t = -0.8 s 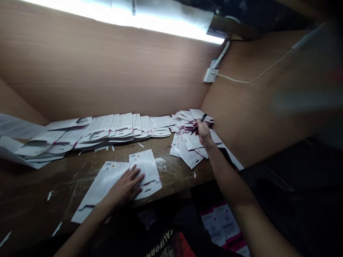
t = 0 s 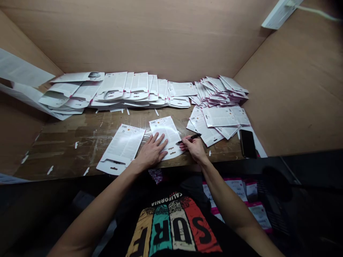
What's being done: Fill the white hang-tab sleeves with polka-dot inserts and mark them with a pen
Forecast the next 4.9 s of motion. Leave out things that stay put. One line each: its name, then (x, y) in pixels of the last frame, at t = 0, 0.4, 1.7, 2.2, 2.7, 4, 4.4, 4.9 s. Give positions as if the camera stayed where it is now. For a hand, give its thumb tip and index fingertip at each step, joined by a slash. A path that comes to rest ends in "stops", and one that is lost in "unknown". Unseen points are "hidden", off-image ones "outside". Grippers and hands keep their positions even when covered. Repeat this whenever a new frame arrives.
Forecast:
black pen: (189, 138) (186, 139) (175, 153) (207, 120) hidden (170, 190) (168, 155) (186, 128)
white hang-tab sleeve: (166, 137) (166, 137) (163, 145) (179, 129) hidden hidden hidden hidden
white hang-tab sleeve: (122, 148) (122, 148) (122, 148) (122, 148) (153, 146) (155, 148) (153, 146) (160, 138)
left hand: (166, 152)/(168, 141) (167, 152)/(168, 141) (162, 161)/(164, 154) (148, 165)/(156, 154) (151, 154)/(152, 141) (155, 153)/(159, 143) (157, 162)/(158, 156) (156, 167)/(161, 156)
right hand: (180, 138)/(183, 141) (179, 140)/(182, 142) (172, 157)/(177, 150) (186, 137)/(191, 134) unknown

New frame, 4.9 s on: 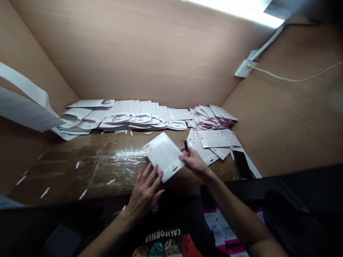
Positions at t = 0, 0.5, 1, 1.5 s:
black pen: (186, 147) (201, 133) (189, 150) (188, 151)
white hang-tab sleeve: (164, 156) (220, 110) stops
left hand: (158, 186)/(164, 174) (171, 166)/(175, 170) (176, 163)/(175, 171) (175, 162)/(174, 169)
right hand: (175, 161)/(178, 156) (206, 123)/(200, 133) (190, 144)/(184, 151) (191, 145)/(184, 153)

